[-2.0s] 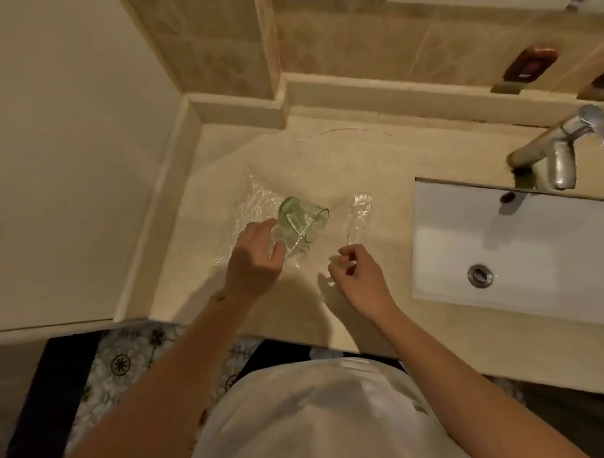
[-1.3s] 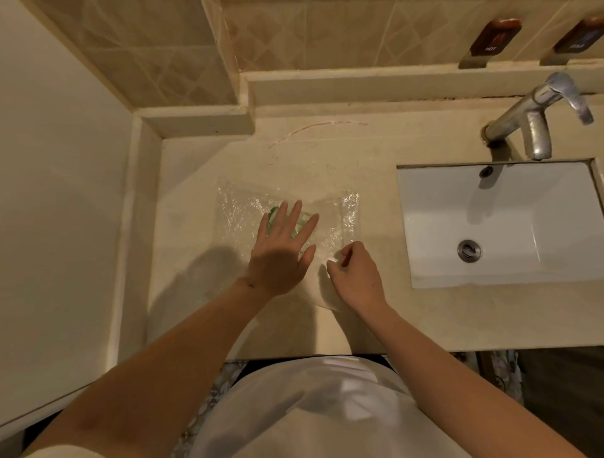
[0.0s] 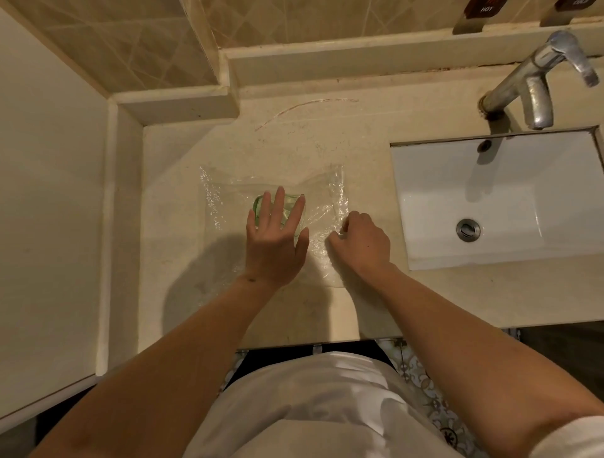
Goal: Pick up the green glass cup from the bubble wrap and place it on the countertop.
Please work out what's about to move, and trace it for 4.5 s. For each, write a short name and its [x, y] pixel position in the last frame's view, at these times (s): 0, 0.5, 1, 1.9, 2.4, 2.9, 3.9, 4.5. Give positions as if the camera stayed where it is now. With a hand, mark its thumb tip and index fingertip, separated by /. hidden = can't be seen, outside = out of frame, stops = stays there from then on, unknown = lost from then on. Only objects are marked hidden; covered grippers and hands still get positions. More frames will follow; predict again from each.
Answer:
green glass cup: [277, 210] [279, 207] [302, 215] [302, 215] [302, 215] [302, 215] [302, 215] [286, 213]
clear bubble wrap: [275, 229] [275, 226] [287, 227] [295, 229] [299, 230] [311, 232] [310, 223] [290, 225]
left hand: [299, 228]/[296, 199] [303, 225]/[296, 198] [333, 168]/[320, 162] [342, 165]/[335, 170] [341, 166]/[343, 170] [357, 161]/[359, 159] [329, 143]/[330, 146] [277, 224]/[276, 203]
right hand: [339, 234]/[345, 234] [337, 225]/[344, 230] [344, 227]/[349, 230] [344, 264]/[349, 267] [347, 266]/[350, 266] [371, 265]/[376, 270] [370, 258]/[382, 251] [346, 257]/[348, 247]

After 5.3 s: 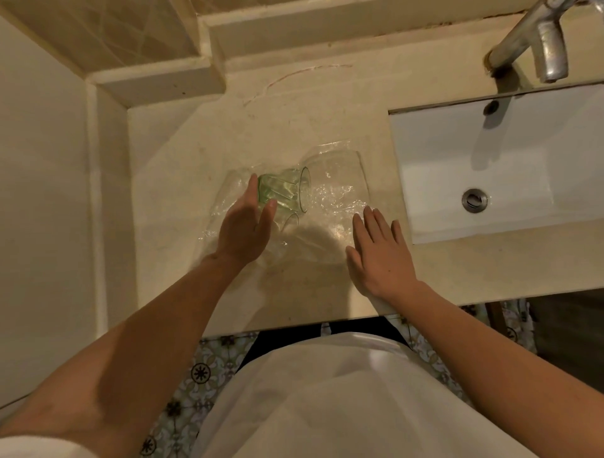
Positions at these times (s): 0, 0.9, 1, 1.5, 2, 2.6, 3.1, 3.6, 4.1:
green glass cup: [284, 190] [300, 189] [301, 190] [311, 194] [312, 196] [320, 182] [319, 177] [324, 175] [323, 171]
left hand: [271, 197]/[252, 174] [315, 187]/[277, 158] [309, 185]/[270, 163] [331, 206]/[294, 181] [305, 223]/[279, 170] [339, 213]/[298, 176] [341, 210]/[283, 162] [341, 199]/[290, 149] [338, 194]/[286, 151]
right hand: [352, 247]/[360, 218] [359, 242]/[363, 215] [360, 242]/[363, 214] [365, 240]/[365, 218] stops

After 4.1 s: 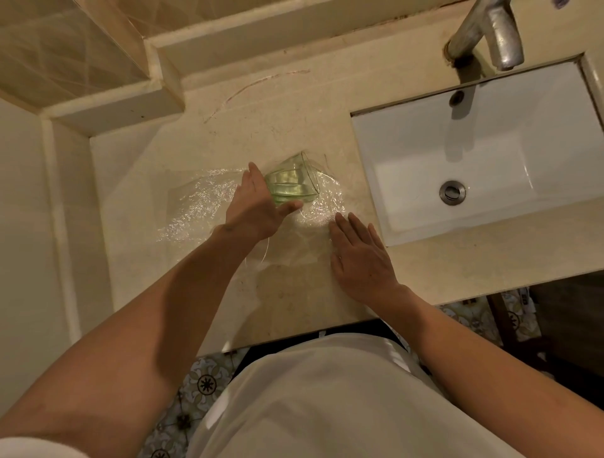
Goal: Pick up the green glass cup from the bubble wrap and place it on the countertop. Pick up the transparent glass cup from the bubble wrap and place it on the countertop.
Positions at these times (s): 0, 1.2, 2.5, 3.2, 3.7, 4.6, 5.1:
green glass cup: [291, 180] [301, 181] [347, 146] [327, 79] [320, 70] [321, 76] [321, 76]
transparent glass cup: [258, 248] hidden hidden hidden hidden [238, 243] [243, 253]
left hand: [303, 204]/[248, 165] [300, 200]/[268, 167] [292, 197]/[264, 172] [289, 187]/[255, 162] [289, 188]/[251, 162] [247, 247]/[218, 226] [259, 278]/[230, 231]
right hand: [336, 250]/[333, 219] [332, 203]/[328, 195] [367, 150]/[362, 153] [347, 91]/[337, 87] [328, 98]/[327, 73] [327, 235]/[327, 222] [335, 237]/[338, 223]

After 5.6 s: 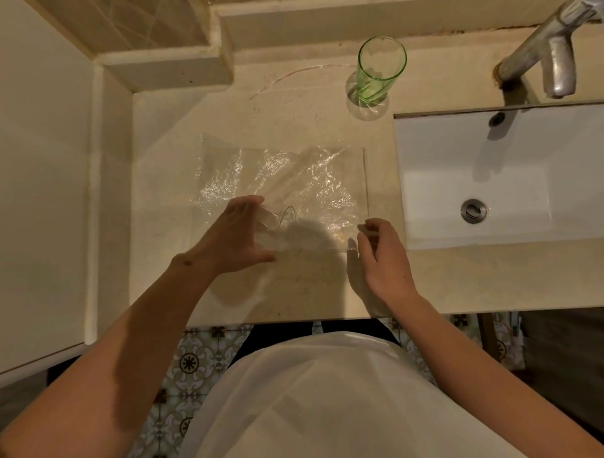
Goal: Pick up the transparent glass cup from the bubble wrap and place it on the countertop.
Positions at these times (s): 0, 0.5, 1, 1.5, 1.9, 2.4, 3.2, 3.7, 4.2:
transparent glass cup: [273, 226] [271, 222] [275, 226] [275, 223] [281, 218] [292, 216] [300, 225] [307, 216] [317, 207]
clear bubble wrap: [283, 198] [287, 210] [287, 211] [288, 209] [283, 209] [285, 205] stops
left hand: [280, 262]/[261, 201] [253, 243]/[252, 207] [284, 270]/[251, 202] [270, 247]/[268, 192] [269, 237]/[260, 196] [304, 254]/[277, 183] [294, 246]/[263, 194] [304, 245]/[283, 190] [317, 238]/[305, 176]
right hand: [363, 234]/[366, 221] [364, 233]/[367, 220] [368, 235]/[373, 222] [371, 236]/[375, 223] [368, 233]/[368, 221] [370, 231]/[372, 217] [371, 230]/[368, 234] [371, 231]/[365, 228] [376, 233]/[370, 222]

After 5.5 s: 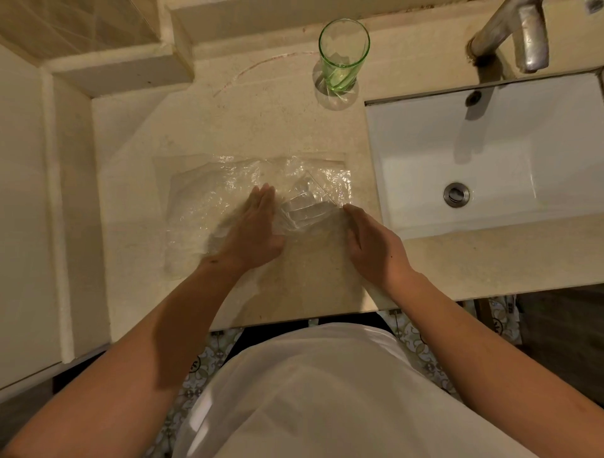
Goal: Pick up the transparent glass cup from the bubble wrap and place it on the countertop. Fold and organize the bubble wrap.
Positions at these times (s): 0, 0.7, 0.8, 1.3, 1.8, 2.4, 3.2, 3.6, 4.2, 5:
transparent glass cup: [302, 205] [311, 196] [313, 193] [315, 197] [317, 197] [343, 158] [284, 73] stops
clear bubble wrap: [257, 210] [258, 193] [259, 193] [255, 196] [256, 205] [237, 210] [221, 204] [212, 202] [197, 198] [203, 211]
left hand: [291, 236]/[271, 205] [316, 225]/[297, 164] [314, 226]/[288, 164] [304, 213]/[288, 179] [314, 229]/[287, 186] [306, 229]/[273, 179] [265, 188]/[259, 169] [247, 209]/[244, 185] [227, 195]/[225, 175] [234, 197]/[231, 181]
right hand: [353, 225]/[348, 204] [354, 224]/[348, 203] [354, 223]/[349, 201] [345, 215]/[345, 195] [338, 209]/[335, 205] [352, 156]/[348, 161] [287, 87]/[296, 98] [291, 90]/[298, 100] [282, 194]/[288, 194] [284, 233]/[281, 239]

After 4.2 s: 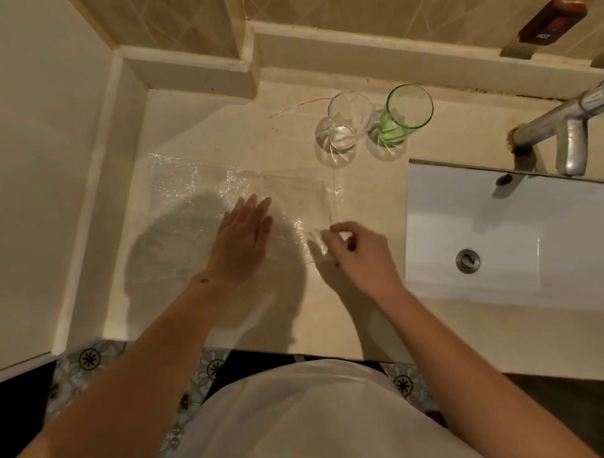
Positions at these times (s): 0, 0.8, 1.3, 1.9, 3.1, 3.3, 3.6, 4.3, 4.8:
clear bubble wrap: [239, 214] [239, 228] [248, 235] [254, 235] [252, 232] [255, 230] [264, 220] [257, 228] [259, 247]
left hand: [266, 217]/[266, 196] [272, 220]/[269, 203] [262, 221]/[254, 207] [165, 284]/[171, 291] [223, 208]/[224, 182] [231, 192]/[237, 171] [248, 174]/[254, 153] [228, 149]/[217, 145] [193, 172]/[193, 179]
right hand: [326, 232]/[328, 232] [313, 268]/[310, 273] [333, 293]/[328, 285] [341, 287]/[330, 286] [312, 261]/[314, 245] [258, 241]/[267, 206] [281, 216]/[302, 184] [283, 224]/[305, 189] [290, 230]/[302, 196]

